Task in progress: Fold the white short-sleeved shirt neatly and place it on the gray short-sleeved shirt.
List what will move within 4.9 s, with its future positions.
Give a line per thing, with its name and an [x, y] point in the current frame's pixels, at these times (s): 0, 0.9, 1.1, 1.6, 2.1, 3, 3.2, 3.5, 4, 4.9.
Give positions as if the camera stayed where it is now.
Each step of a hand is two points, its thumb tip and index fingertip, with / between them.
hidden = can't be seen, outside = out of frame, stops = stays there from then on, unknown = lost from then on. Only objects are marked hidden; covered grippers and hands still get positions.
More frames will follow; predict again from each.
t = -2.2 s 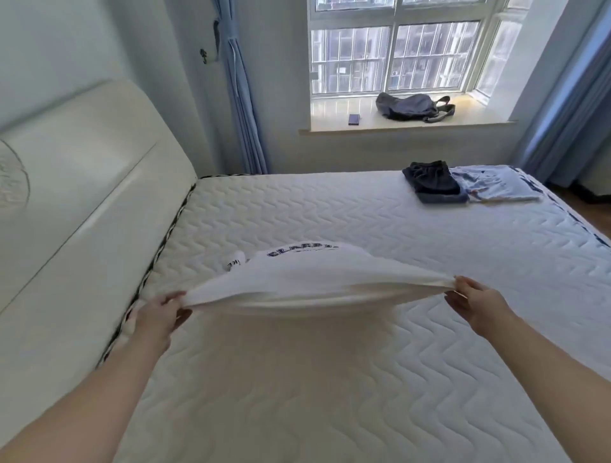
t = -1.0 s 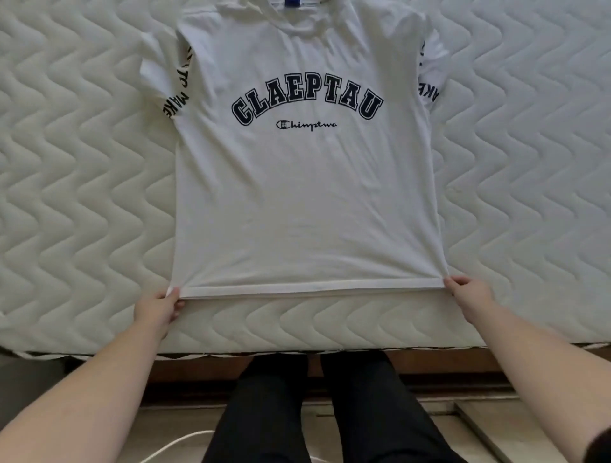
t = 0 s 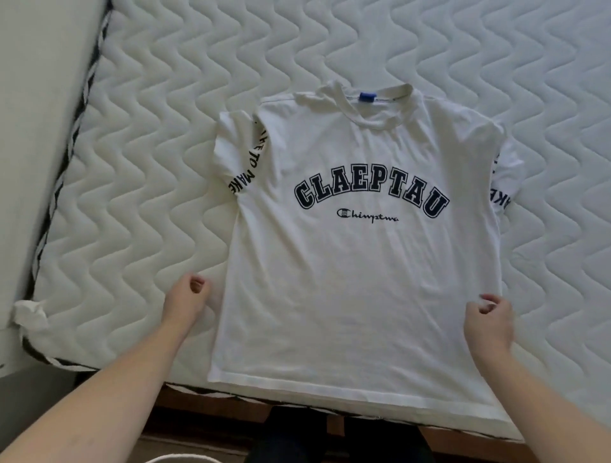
white printed T-shirt: [365, 248] [355, 242] [353, 233] [352, 234] [355, 231] [351, 229] [352, 229] [355, 233] [355, 235] [335, 256]
left hand: [210, 283]/[205, 286] [228, 146]/[218, 143] [205, 144]/[200, 146] [201, 168]/[211, 177] [195, 141]/[196, 132] [176, 141]/[179, 152] [172, 133]/[177, 148] [203, 155]/[200, 156] [178, 167]/[167, 160] [409, 168]/[420, 123]
right hand: [475, 307]/[482, 298] [303, 152]/[307, 127] [290, 139]/[297, 112] [268, 129]/[274, 108] [205, 203]/[217, 183] [203, 191]/[202, 182] [199, 210]/[197, 196] [249, 193]/[242, 185] [270, 207]/[267, 184] [507, 150]/[524, 143]

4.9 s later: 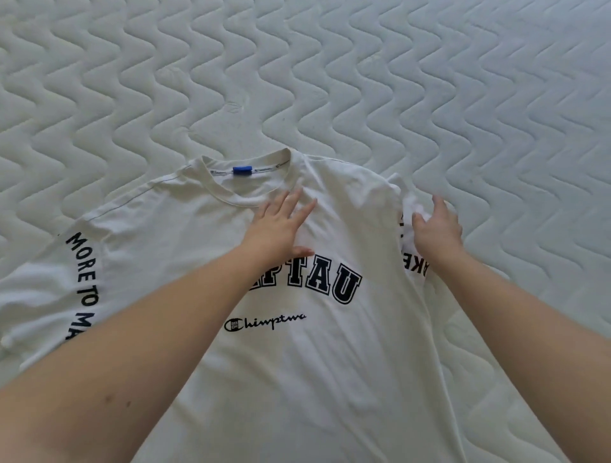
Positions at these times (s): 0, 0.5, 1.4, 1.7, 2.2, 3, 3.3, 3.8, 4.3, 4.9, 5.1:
white printed T-shirt: [269, 344] [274, 339] [293, 330] [288, 334] [296, 339] [219, 336] [215, 346] [226, 363] [228, 373] [216, 372] [215, 372]
left hand: [314, 249]/[314, 196] [357, 211]/[362, 166] [402, 174]/[401, 165] [407, 189]/[406, 177] [408, 182]/[411, 186] [214, 208]/[233, 205] [212, 197]/[211, 198] [212, 278]/[217, 259] [205, 274]/[204, 289] [208, 285]/[215, 277] [206, 287]/[211, 279]
right hand: [415, 213]/[432, 199] [463, 226]/[470, 227] [480, 242]/[482, 251] [451, 261]/[469, 267] [464, 242]/[475, 242] [218, 284]/[228, 278] [223, 303]/[220, 277] [307, 400]/[317, 377] outside/[393, 457] outside outside

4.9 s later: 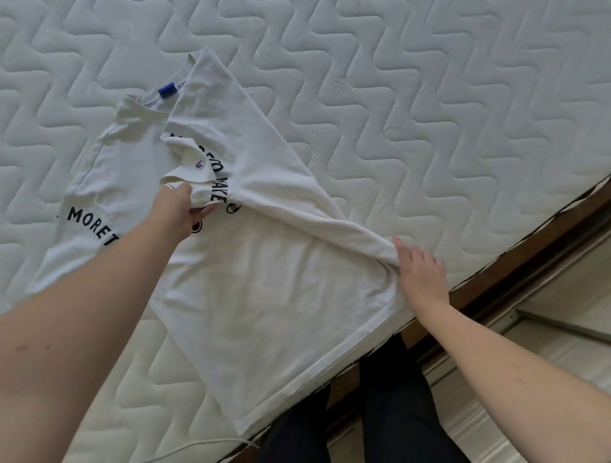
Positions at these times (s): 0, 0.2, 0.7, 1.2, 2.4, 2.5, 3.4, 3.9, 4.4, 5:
left hand: [193, 189]/[194, 179] [192, 191]/[192, 182] [184, 183]/[182, 178] [182, 184]/[177, 183] [187, 178]/[175, 174] [173, 168]/[169, 180] [137, 156]/[144, 163] [139, 124]/[143, 124] unknown
right hand: [408, 270]/[400, 237] [400, 277]/[407, 242] [388, 306]/[400, 305] [335, 341]/[342, 314] [318, 349]/[331, 341] [321, 343]/[333, 345] [327, 351]/[327, 338] [325, 322]/[329, 335] [368, 307]/[370, 308] [384, 296]/[390, 304]

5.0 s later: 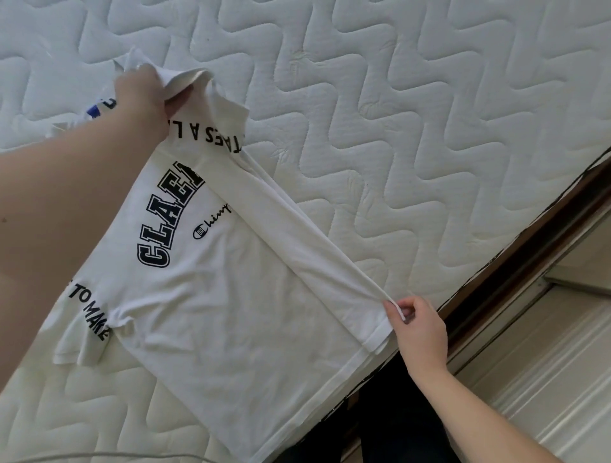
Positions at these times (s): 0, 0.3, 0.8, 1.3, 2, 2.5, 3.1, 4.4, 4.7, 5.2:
white printed T-shirt: [212, 265] [213, 264] [233, 258] [225, 254] [215, 248] [221, 257] [217, 255] [231, 235] [223, 229] [232, 228]
left hand: [189, 90]/[151, 94] [175, 70]/[182, 75] [114, 103]/[112, 107] [145, 116]/[135, 107] [144, 74]/[117, 76] [125, 77]/[117, 51] [117, 102]/[138, 88] [240, 32]/[238, 11] [339, 180]/[346, 162] [374, 215]/[371, 208]
right hand: [387, 301]/[394, 310] [386, 302]/[397, 305] [340, 233]/[344, 226] [258, 128]/[277, 120] [284, 129]/[274, 118] [229, 190]/[229, 168] [276, 236]/[260, 222] [353, 256]/[364, 223] [379, 256]/[377, 229] [406, 269]/[415, 270]

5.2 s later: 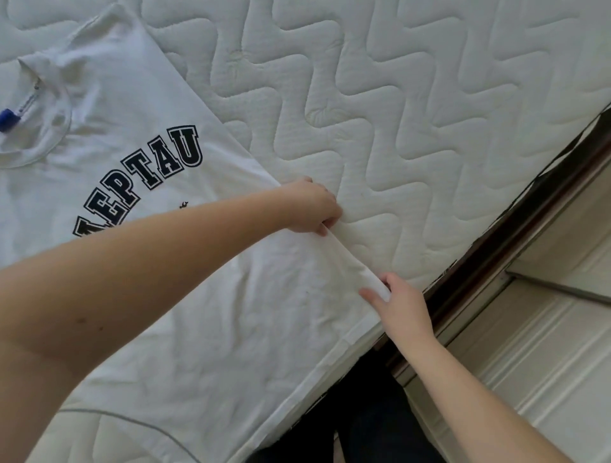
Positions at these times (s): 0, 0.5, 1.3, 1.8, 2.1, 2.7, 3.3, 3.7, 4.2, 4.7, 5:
white printed T-shirt: [177, 248] [188, 255] [175, 265] [175, 265] [175, 265] [150, 272] [136, 277] [153, 260] [146, 249] [132, 248] [147, 248]
left hand: [327, 230]/[325, 223] [323, 237]/[328, 217] [172, 185]/[177, 193] outside outside outside outside outside outside outside outside
right hand: [360, 287]/[370, 287] [378, 294]/[377, 312] [378, 263]/[393, 276] [135, 309]/[143, 308] [63, 396]/[80, 384] [110, 417]/[96, 404] [68, 389]/[94, 386] [126, 344]/[134, 356] [50, 290]/[44, 269] [29, 290]/[31, 288] [111, 238]/[107, 238]

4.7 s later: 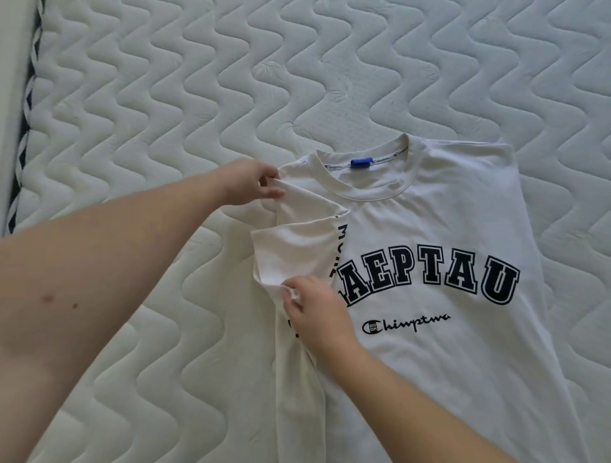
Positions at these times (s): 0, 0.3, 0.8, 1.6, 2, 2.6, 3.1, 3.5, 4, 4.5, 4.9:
white printed T-shirt: [415, 339] [410, 339] [411, 338] [426, 354] [425, 369] [424, 386] [432, 378] [440, 381] [428, 364] [440, 357] [436, 342]
left hand: [283, 193]/[276, 187] [265, 183]/[268, 183] [274, 189]/[269, 187] [305, 265]/[301, 256] [325, 367]/[332, 350] [323, 363]/[340, 349] [387, 372]/[381, 344] [400, 315]/[401, 299] [301, 209]/[297, 180] [331, 182]/[325, 178] [384, 177]/[376, 169]
right hand: [287, 292]/[282, 289] [378, 302]/[377, 301] [372, 275]/[379, 273] [360, 355]/[360, 357] outside/[307, 456] outside outside outside [380, 302]/[400, 296] [427, 295]/[437, 292] [462, 292]/[472, 273]

